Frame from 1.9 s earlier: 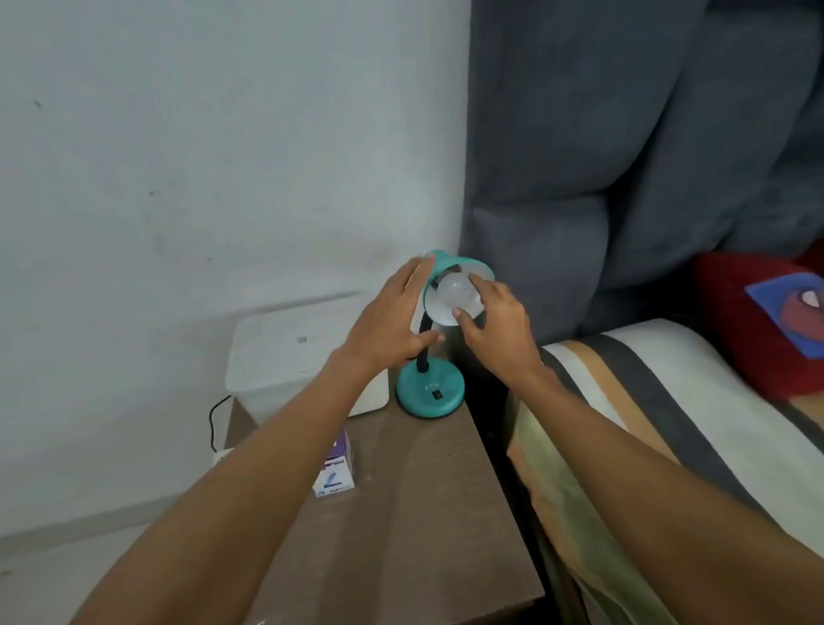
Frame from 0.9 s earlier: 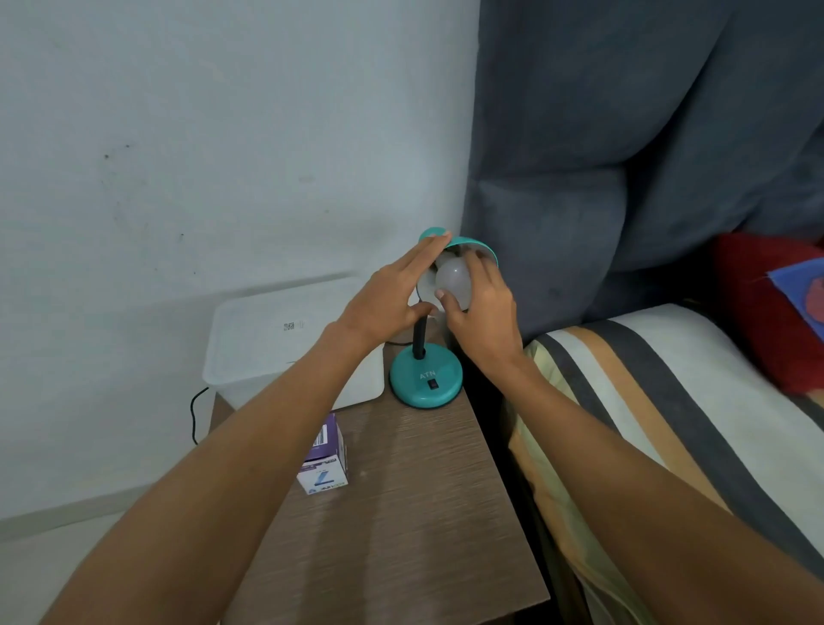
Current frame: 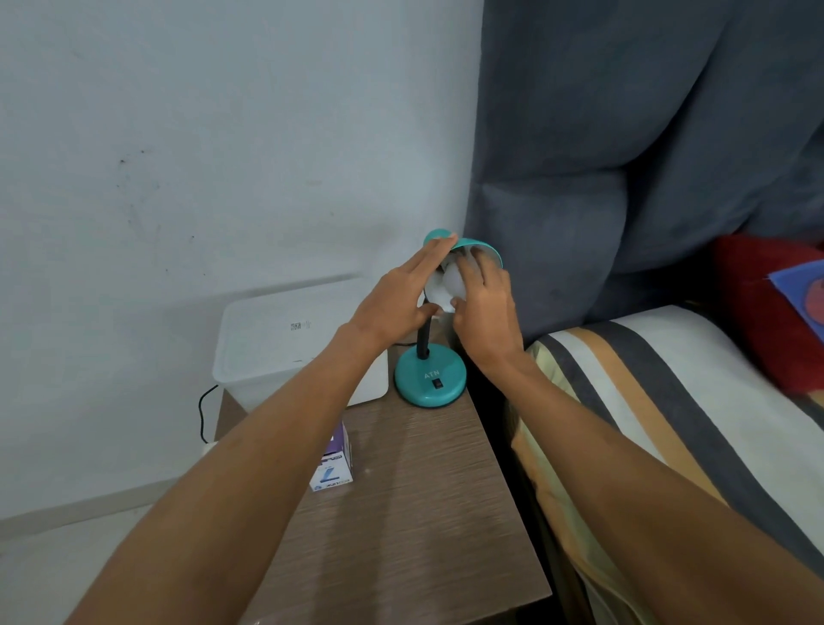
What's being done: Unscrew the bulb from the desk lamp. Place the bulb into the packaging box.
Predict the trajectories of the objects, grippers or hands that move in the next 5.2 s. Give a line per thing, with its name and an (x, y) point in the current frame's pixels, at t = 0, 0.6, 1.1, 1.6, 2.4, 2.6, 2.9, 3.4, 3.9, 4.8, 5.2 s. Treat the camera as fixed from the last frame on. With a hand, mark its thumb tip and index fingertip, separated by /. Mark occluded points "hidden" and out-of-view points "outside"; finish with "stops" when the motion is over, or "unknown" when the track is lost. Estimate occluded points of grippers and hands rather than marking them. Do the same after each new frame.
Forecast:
small white light bulb: (455, 280) (458, 279) (459, 279) (456, 280) (456, 281) (458, 279) (460, 280) (458, 278) (464, 278) (415, 369) (398, 426)
left hand: (442, 312)/(453, 238) (441, 313)/(452, 239) (442, 313)/(454, 239) (440, 313)/(452, 240) (443, 308)/(453, 238) (441, 313)/(452, 240) (439, 313)/(455, 240) (441, 310)/(451, 238) (441, 313)/(455, 239) (370, 419)/(328, 349) (360, 453)/(314, 404)
right hand: (456, 304)/(462, 252) (455, 302)/(466, 256) (450, 295)/(478, 255) (454, 306)/(464, 258) (444, 297)/(475, 253) (452, 298)/(471, 257) (452, 296)/(474, 259) (456, 303)/(471, 255) (464, 307)/(475, 262) (412, 397)/(430, 351) (394, 443)/(411, 405)

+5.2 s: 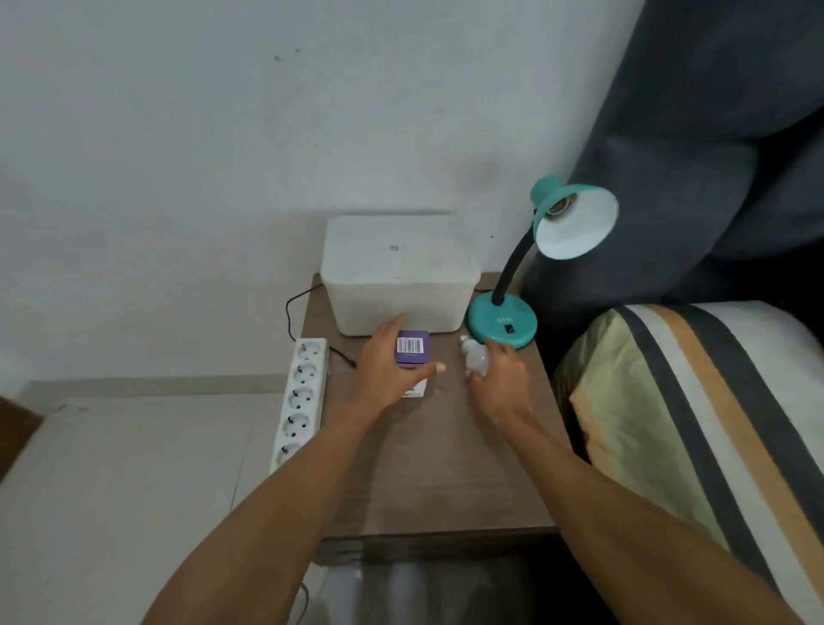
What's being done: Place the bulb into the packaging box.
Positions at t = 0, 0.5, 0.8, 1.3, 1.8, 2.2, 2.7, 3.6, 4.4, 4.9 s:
white light bulb with metal base: hidden hidden hidden hidden hidden (416, 358) (416, 358) (413, 355) (434, 311) (445, 365)
left hand: (445, 367)/(403, 319) (442, 376)/(394, 318) (439, 382)/(393, 322) (437, 385)/(395, 321) stops
right hand: (471, 368)/(490, 338) (456, 343)/(474, 317) (414, 356)/(406, 337) (413, 359)/(405, 333) (411, 344)/(406, 338) (418, 307)/(429, 291) (420, 354)/(411, 330) (410, 359)/(402, 346) (441, 272)/(430, 261) (431, 309)/(422, 322)

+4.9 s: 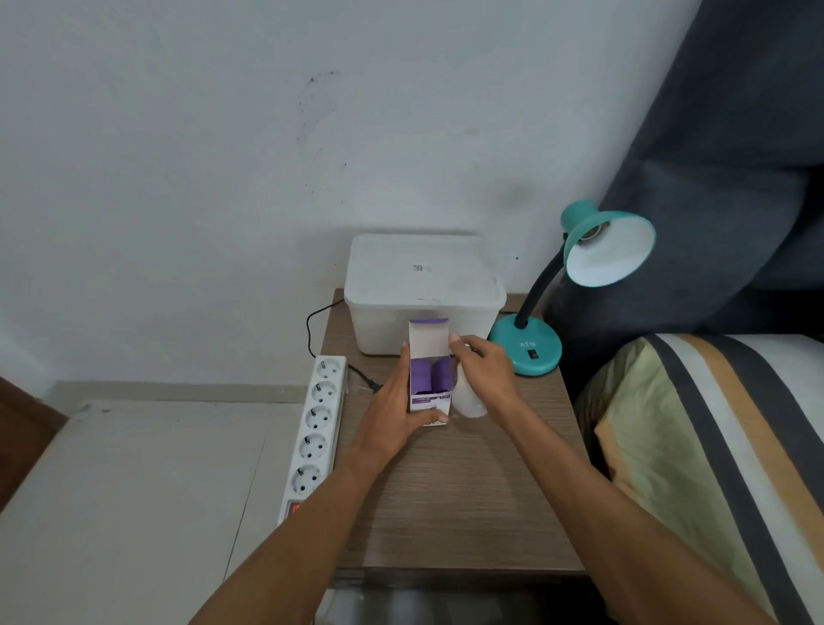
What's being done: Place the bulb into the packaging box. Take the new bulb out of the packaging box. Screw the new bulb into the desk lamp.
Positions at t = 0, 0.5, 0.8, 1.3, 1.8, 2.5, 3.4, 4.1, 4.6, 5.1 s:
white light bulb with metal base: (467, 392) (475, 409) (473, 412) (490, 384) (534, 375) (619, 262) (605, 250) stops
purple and white bulb box: (430, 385) (433, 389) (431, 391) (432, 355) (439, 375) stops
left hand: (453, 414)/(410, 340) (451, 416)/(409, 346) (432, 410)/(420, 361) (433, 372)/(420, 331) (459, 377)/(431, 316) (580, 301)/(598, 205) (576, 282)/(605, 210) stops
right hand: (455, 333)/(445, 346) (440, 379)/(446, 364) (434, 385)/(443, 366) (482, 353)/(489, 343) (540, 341)/(549, 332) (605, 281)/(623, 242) (599, 257)/(629, 229) (611, 249)/(639, 238) (617, 243)/(634, 234) (609, 246)/(632, 225)

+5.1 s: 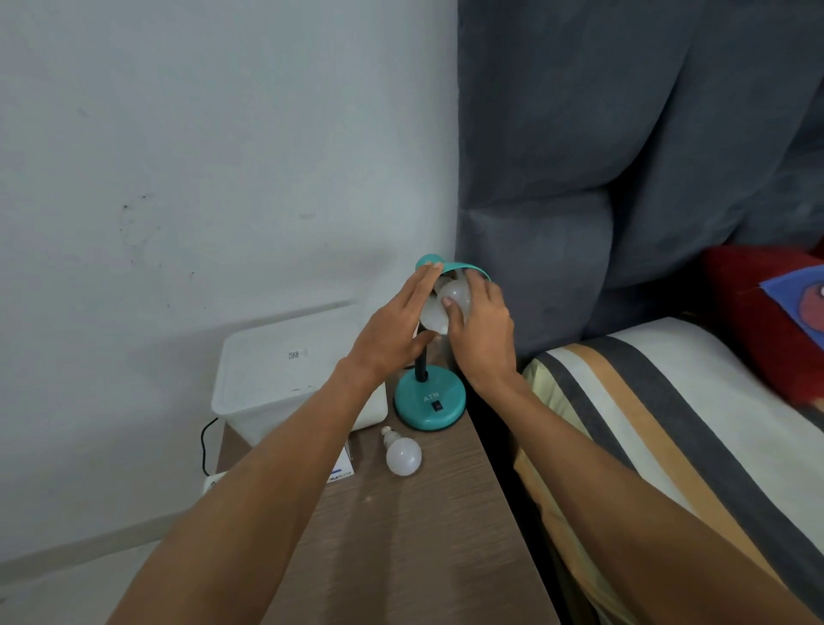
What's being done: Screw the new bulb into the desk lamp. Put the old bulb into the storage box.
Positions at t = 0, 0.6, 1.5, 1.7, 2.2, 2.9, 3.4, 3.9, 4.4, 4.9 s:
white storage box lid: (295, 354) (295, 354) (295, 354) (295, 354) (295, 354) (295, 354) (295, 354) (294, 355) (294, 354) (278, 340)
left hand: (437, 335)/(437, 268) (435, 335)/(433, 269) (433, 337)/(436, 269) (435, 335)/(436, 268) (432, 333)/(437, 267) (440, 337)/(439, 263) (327, 351)/(290, 312) (267, 374)/(220, 350) (268, 372)/(225, 344) (241, 359)/(187, 327)
right hand: (447, 297)/(464, 273) (440, 320)/(452, 283) (441, 319)/(451, 282) (447, 292)/(467, 273) (430, 320)/(443, 278) (457, 295)/(463, 274) (343, 327)/(345, 304) (337, 356)/(364, 323) (329, 355)/(363, 316) (315, 338)/(354, 295)

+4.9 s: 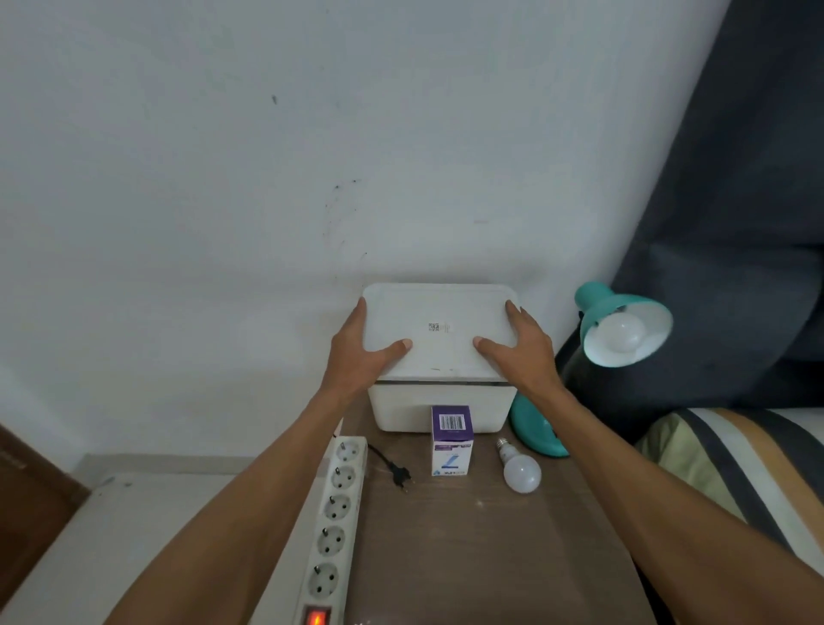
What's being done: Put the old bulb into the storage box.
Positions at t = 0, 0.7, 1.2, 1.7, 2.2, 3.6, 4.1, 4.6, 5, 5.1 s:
small white light bulb: (520, 470) (520, 470) (520, 470) (520, 470) (506, 452) (446, 354) (440, 359) (449, 368) stops
white storage box lid: (438, 330) (465, 544) (463, 591) stops
left hand: (406, 339)/(361, 300) (422, 558)/(365, 496) (426, 599)/(370, 541) (421, 540)/(377, 492) (432, 384)/(374, 334) (432, 383)/(389, 346) (433, 383)/(383, 341) (415, 423)/(365, 381) (433, 576)/(385, 515) (437, 598)/(387, 527)
right hand: (475, 337)/(510, 304) (514, 557)/(552, 503) (511, 604)/(549, 551) (519, 545)/(540, 510) (495, 462)/(506, 423) (438, 353)/(438, 341) (433, 358)/(441, 345) (475, 373)/(477, 347) (514, 543)/(521, 505) (515, 576)/(529, 535)

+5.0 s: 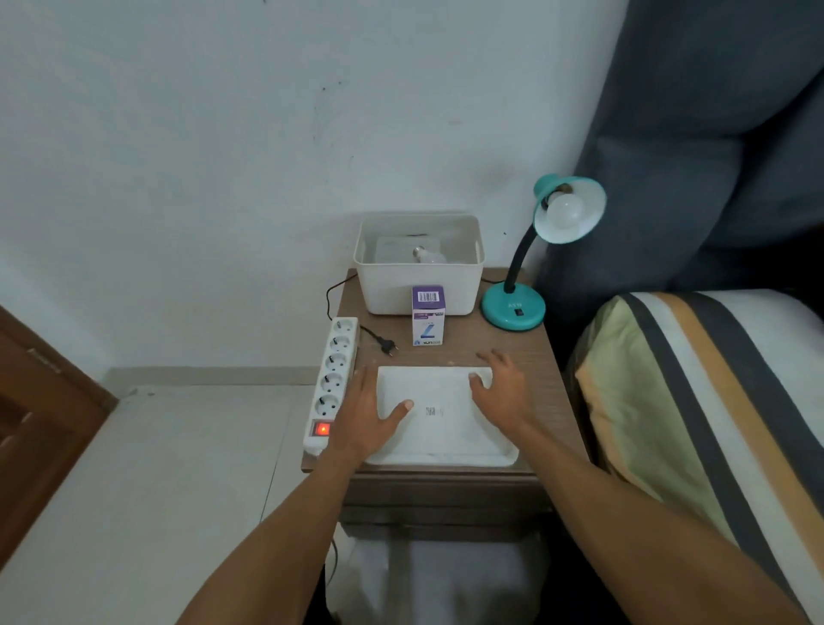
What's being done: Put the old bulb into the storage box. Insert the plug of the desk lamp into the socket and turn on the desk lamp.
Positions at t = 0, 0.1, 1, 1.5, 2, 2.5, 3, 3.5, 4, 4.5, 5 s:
white storage box lid: (436, 412) (436, 413) (441, 379) (422, 238) stops
black lamp plug: (386, 345) (386, 345) (386, 345) (386, 345) (386, 345) (386, 345) (386, 345) (378, 340) (374, 332) (334, 336) (336, 342)
left hand: (409, 396)/(373, 362) (413, 411)/(374, 371) (422, 387)/(380, 355) (404, 247)/(368, 227) (405, 235)/(375, 231) (395, 231)/(370, 226) (355, 306)/(331, 290) (360, 386)/(337, 350) (359, 381)/(327, 342) stops
right hand: (473, 376)/(480, 353) (473, 399)/(487, 376) (476, 382)/(501, 354) (456, 239)/(482, 217) (449, 230)/(473, 218) (447, 227)/(467, 212) (371, 262)/(369, 253) (373, 339)/(382, 338) (370, 331)/(374, 333) (333, 333)/(334, 328) (335, 339)/(336, 338)

